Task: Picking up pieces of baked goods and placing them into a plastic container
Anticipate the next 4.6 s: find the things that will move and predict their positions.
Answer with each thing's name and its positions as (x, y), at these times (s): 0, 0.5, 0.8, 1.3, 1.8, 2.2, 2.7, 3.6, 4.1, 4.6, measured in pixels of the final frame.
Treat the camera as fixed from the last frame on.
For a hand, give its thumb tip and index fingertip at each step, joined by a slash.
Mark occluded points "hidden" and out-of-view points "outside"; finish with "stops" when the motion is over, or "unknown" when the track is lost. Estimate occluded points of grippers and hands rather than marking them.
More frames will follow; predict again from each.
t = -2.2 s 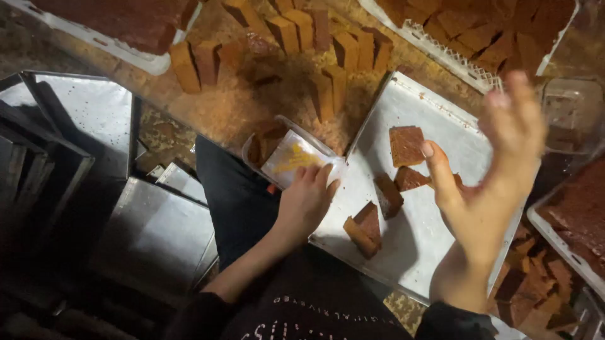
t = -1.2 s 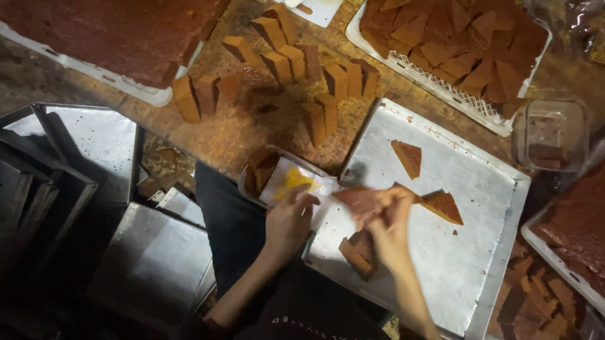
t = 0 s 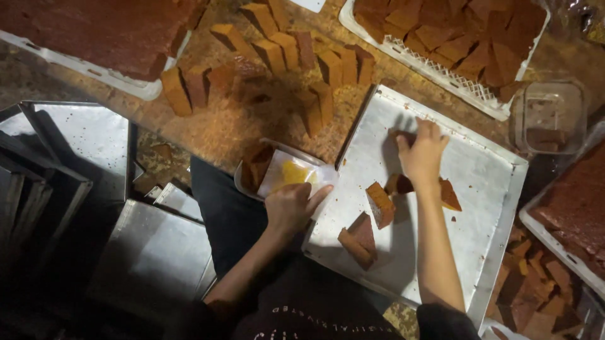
triangular cake slice with dark spot: (404, 140) (380, 159) (376, 173) (376, 178) (379, 180) (376, 181) (371, 184) (364, 185) stops
left hand: (331, 192)/(303, 202) (303, 198)/(298, 191) (306, 197)/(301, 189) (314, 188)/(301, 188) (318, 187)/(307, 192) (319, 189)/(310, 184) (311, 192)/(305, 186) (307, 195)/(302, 181) (318, 200)/(313, 185) (308, 191)/(308, 182)
right hand: (400, 138)/(417, 119) (393, 166)/(409, 155) (387, 189)/(400, 182) (389, 193)/(403, 184) (392, 198)/(405, 190) (392, 198)/(405, 189) (383, 199)/(396, 192) stops

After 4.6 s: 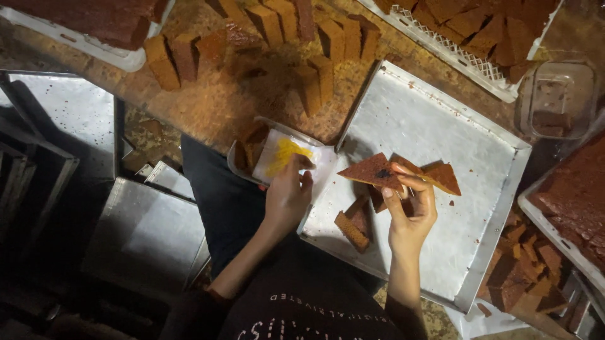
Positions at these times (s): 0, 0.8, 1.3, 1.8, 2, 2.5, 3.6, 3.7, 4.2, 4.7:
triangular cake slice with dark spot: (372, 171) (370, 170) (369, 172) (336, 181) (320, 182) (321, 183) (330, 167) (337, 178) (336, 185) (392, 218)
small clear plastic bag: (296, 158) (296, 158) (297, 160) (298, 158) (301, 159) (300, 151) (327, 158) (339, 177) (343, 190) (399, 226)
left hand: (308, 175)/(309, 165) (305, 180)/(310, 162) (315, 176)/(307, 168) (316, 177)/(320, 165) (313, 177)/(322, 157) (321, 167)/(325, 152) (346, 214)/(348, 208) (345, 247)/(368, 218) (321, 176)/(322, 159) (295, 164)/(292, 160)
right hand: (385, 188)/(399, 182) (383, 187)/(398, 181) (382, 188)/(396, 183) (345, 201)/(358, 195) (329, 202)/(326, 195) (328, 202)/(325, 195) (350, 187)/(363, 180) (353, 178)/(373, 162) (353, 175)/(347, 167) (413, 216)/(381, 198)

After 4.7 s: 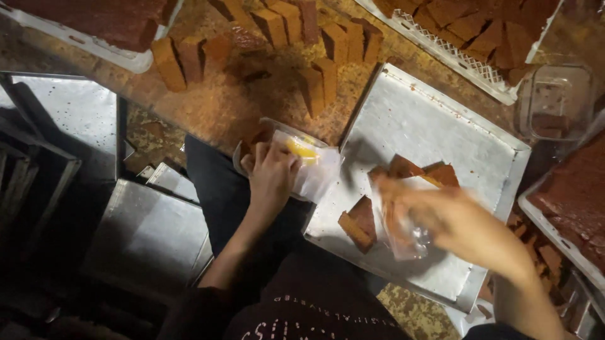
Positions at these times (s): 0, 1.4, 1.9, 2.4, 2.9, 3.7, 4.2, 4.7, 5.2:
triangular brown cake slice: (378, 177) (375, 191) (348, 186) (343, 178) hidden hidden hidden hidden hidden
triangular brown cake slice: (405, 167) (405, 167) (405, 167) (405, 167) (405, 167) (387, 174) (349, 227) (375, 194) (324, 187)
small clear plastic bag: hidden (301, 163) (307, 164) (353, 191) hidden hidden hidden hidden hidden
left hand: (298, 165)/(296, 161) (313, 174)/(317, 172) (323, 182)/(336, 165) (365, 245)/(381, 224) (284, 154)/(277, 166) (306, 197)/(306, 195) (320, 180)/(303, 189) (300, 186)/(308, 184) (301, 189)/(316, 161)
right hand: (416, 215)/(385, 197) (393, 195)/(381, 173) (351, 200)/(367, 183) (365, 192)/(368, 169) (444, 139)/(446, 120) (376, 177)/(395, 168) (352, 231)/(354, 215) (368, 204)/(395, 194) (330, 204)/(334, 186)

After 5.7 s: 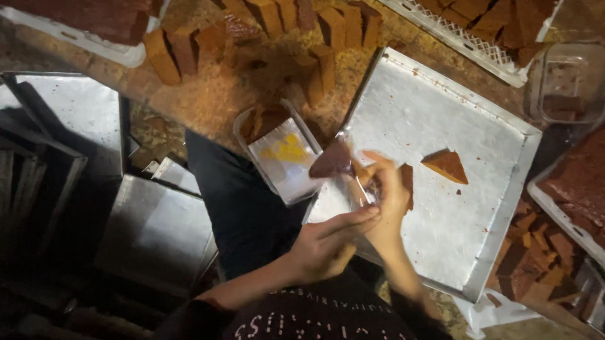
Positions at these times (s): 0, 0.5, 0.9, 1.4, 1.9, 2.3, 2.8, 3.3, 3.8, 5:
triangular brown cake slice: (406, 181) (406, 181) (399, 172) (351, 164) (347, 154) hidden hidden hidden hidden hidden
triangular brown cake slice: (395, 194) (395, 194) (395, 194) (395, 194) (395, 194) (395, 194) (391, 192) (331, 168) (338, 163) hidden
triangular brown cake slice: (446, 165) (446, 165) (446, 165) (446, 165) (446, 165) (446, 165) (446, 165) (446, 165) (446, 165) (424, 180)
small clear plastic bag: hidden (288, 158) (291, 152) (295, 152) (360, 171) hidden hidden hidden hidden hidden
small clear plastic bag: hidden hidden hidden hidden hidden (291, 149) (295, 158) (298, 153) (352, 175) hidden
left hand: (351, 235)/(374, 222) (313, 186)/(307, 187) (306, 181)/(301, 170) (308, 182)/(331, 152) (360, 227)/(384, 217) (316, 183)/(313, 170) (305, 176)/(302, 172) (303, 177)/(314, 140) (360, 244)/(383, 217) (325, 191)/(293, 196)
right hand: (348, 177)/(362, 163) (452, 142)/(516, 122) (392, 179)/(408, 178) (346, 184)/(366, 168) (388, 202)/(384, 154) (447, 138)/(508, 107) (389, 197)/(398, 188) (331, 187)/(351, 178) (366, 185)/(362, 159) (414, 182)/(431, 172)

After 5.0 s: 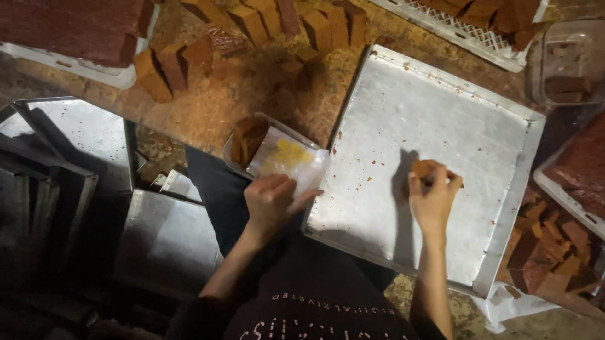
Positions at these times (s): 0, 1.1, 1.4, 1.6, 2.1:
triangular brown cake slice: (424, 173) (327, 178) (330, 169) (342, 172) (373, 151)
small clear plastic bag: (291, 161) (296, 159) (311, 121) (325, 124) (371, 163)
left hand: (319, 193)/(287, 199) (297, 183)/(307, 157) (328, 168)/(342, 144) (337, 163)/(357, 137) (336, 236)/(345, 217)
right hand: (413, 176)/(430, 164) (336, 190)/(348, 171) (339, 180)/(338, 174) (349, 179)/(348, 167) (386, 164)/(374, 139)

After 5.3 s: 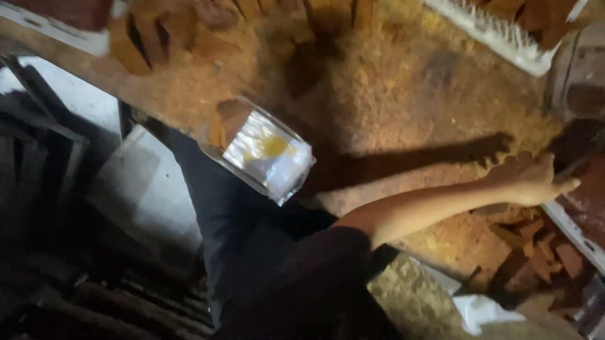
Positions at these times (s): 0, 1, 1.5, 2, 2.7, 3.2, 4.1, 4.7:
triangular brown cake slice: hidden hidden hidden hidden hidden (318, 216) (338, 209) (358, 191)
white plastic tray with sliced cake slab: hidden hidden (419, 195) (426, 179) (415, 181) stops
left hand: (577, 181)/(546, 176) (584, 217)/(546, 180) (333, 248)/(303, 214) (338, 198)/(315, 168) (194, 204)/(170, 188) (250, 175)/(248, 176) (276, 172)/(253, 183) (282, 180)/(269, 171)

